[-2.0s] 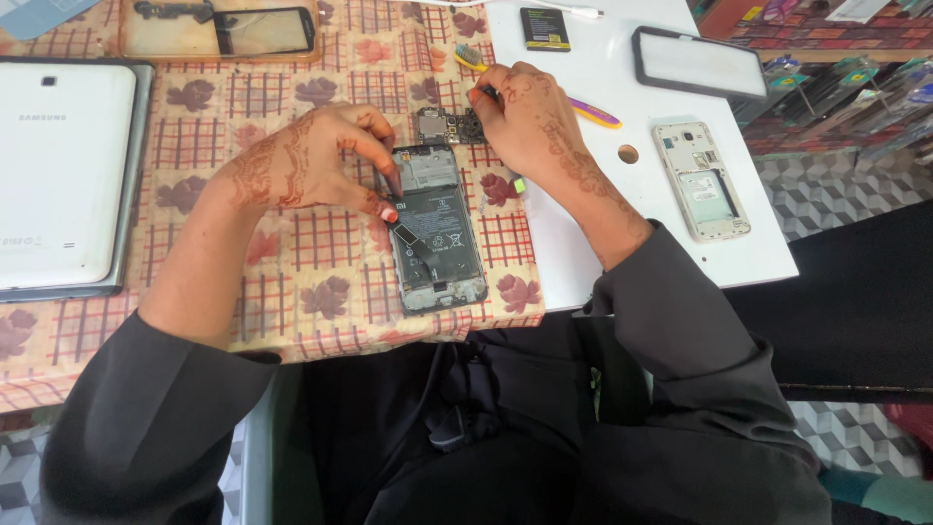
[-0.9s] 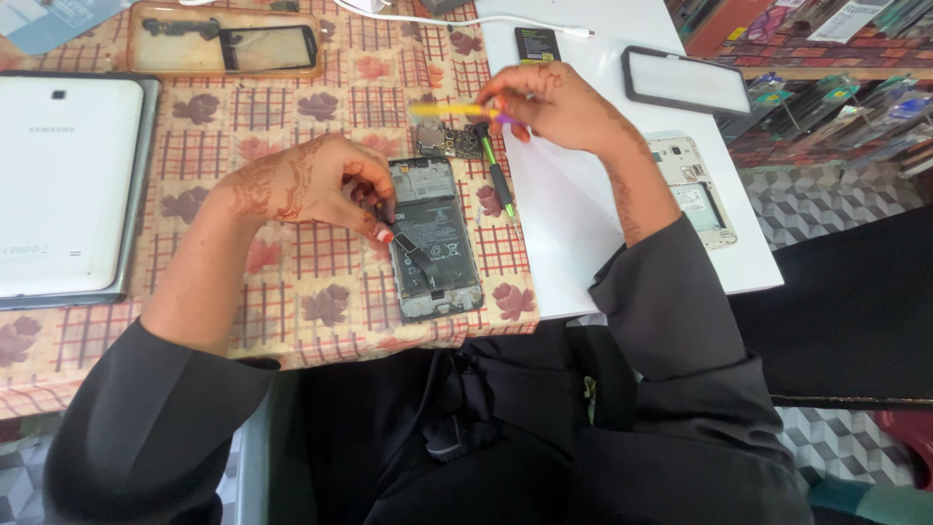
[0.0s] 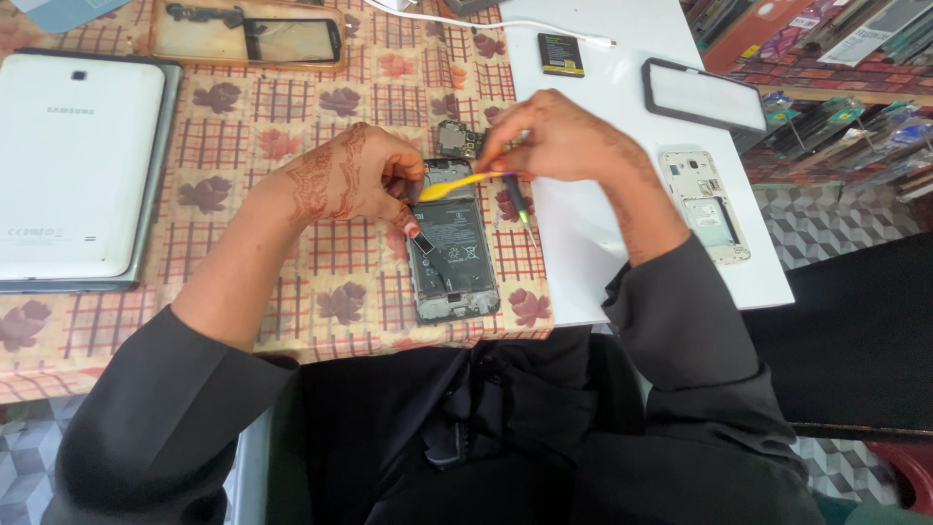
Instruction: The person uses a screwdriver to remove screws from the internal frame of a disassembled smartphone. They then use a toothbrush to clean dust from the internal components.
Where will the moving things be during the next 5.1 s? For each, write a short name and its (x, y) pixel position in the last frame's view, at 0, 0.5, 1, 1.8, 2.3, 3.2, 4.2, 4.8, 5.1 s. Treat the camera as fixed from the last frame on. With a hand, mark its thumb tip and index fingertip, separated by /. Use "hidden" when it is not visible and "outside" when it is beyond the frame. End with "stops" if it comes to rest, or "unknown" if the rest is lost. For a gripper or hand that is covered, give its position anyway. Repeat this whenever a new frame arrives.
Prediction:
yellow and purple toothbrush: (496, 174) (550, 166) (531, 152) (432, 85) (481, 45) (522, 142) (477, 140) (488, 137) (510, 131)
left hand: (409, 232)/(401, 206) (408, 237)/(414, 186) (467, 317)/(456, 226) (447, 312)/(435, 230) (450, 309)/(436, 229) (451, 309)/(435, 234) stops
right hand: (494, 167)/(480, 162) (559, 159)/(547, 156) (547, 168)/(529, 145) (445, 103)/(439, 78) (495, 66)/(494, 46) (531, 153)/(516, 134) (493, 156)/(473, 143) (501, 146)/(486, 125) (525, 140)/(514, 122)

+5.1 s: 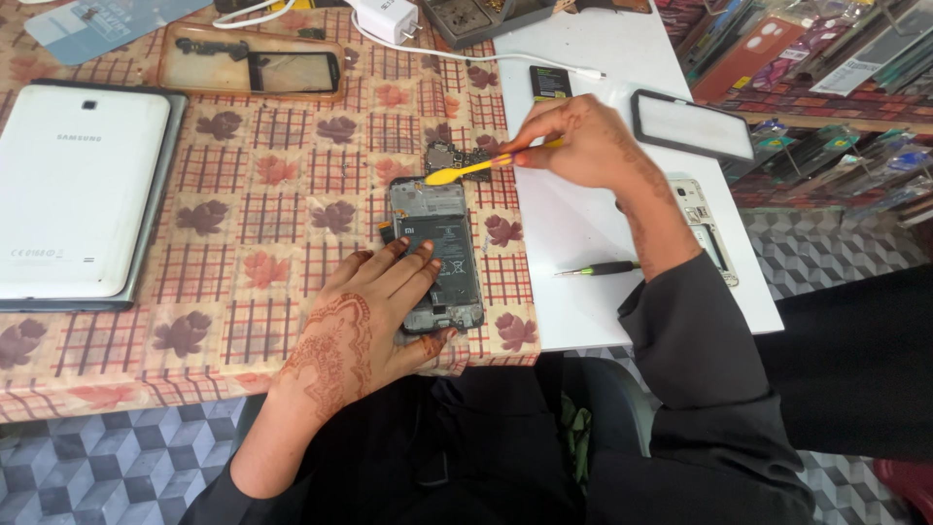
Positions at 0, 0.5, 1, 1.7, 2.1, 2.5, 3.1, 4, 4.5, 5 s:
yellow and purple toothbrush: (501, 159) (501, 163) (469, 170) (466, 186) (468, 191) (475, 192) (489, 187) (484, 171) (469, 171) (497, 166)
right hand: (517, 167)/(506, 150) (518, 170)/(507, 156) (488, 181)/(473, 163) (488, 196)/(466, 176) (487, 195)/(466, 177) (495, 197)/(480, 183) (506, 191)/(494, 178) (500, 185)/(487, 170) (485, 183)/(470, 162) (510, 175)/(499, 159)

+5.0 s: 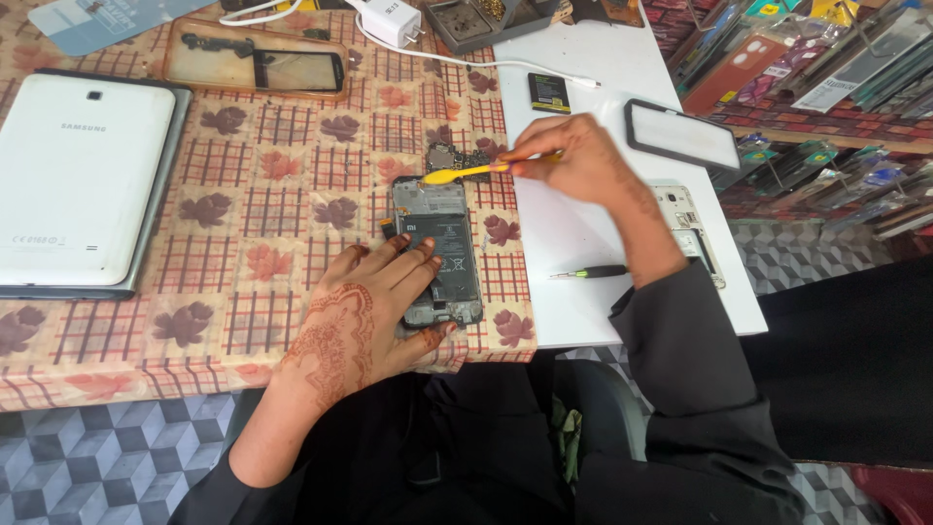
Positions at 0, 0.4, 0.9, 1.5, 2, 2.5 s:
yellow and purple toothbrush: (499, 166) (525, 171) (523, 167) (506, 167) (518, 168) (488, 195)
right hand: (511, 175)/(501, 159) (536, 176)/(527, 162) (537, 174)/(528, 157) (524, 176)/(513, 157) (536, 178)/(528, 164) (512, 203)/(501, 186)

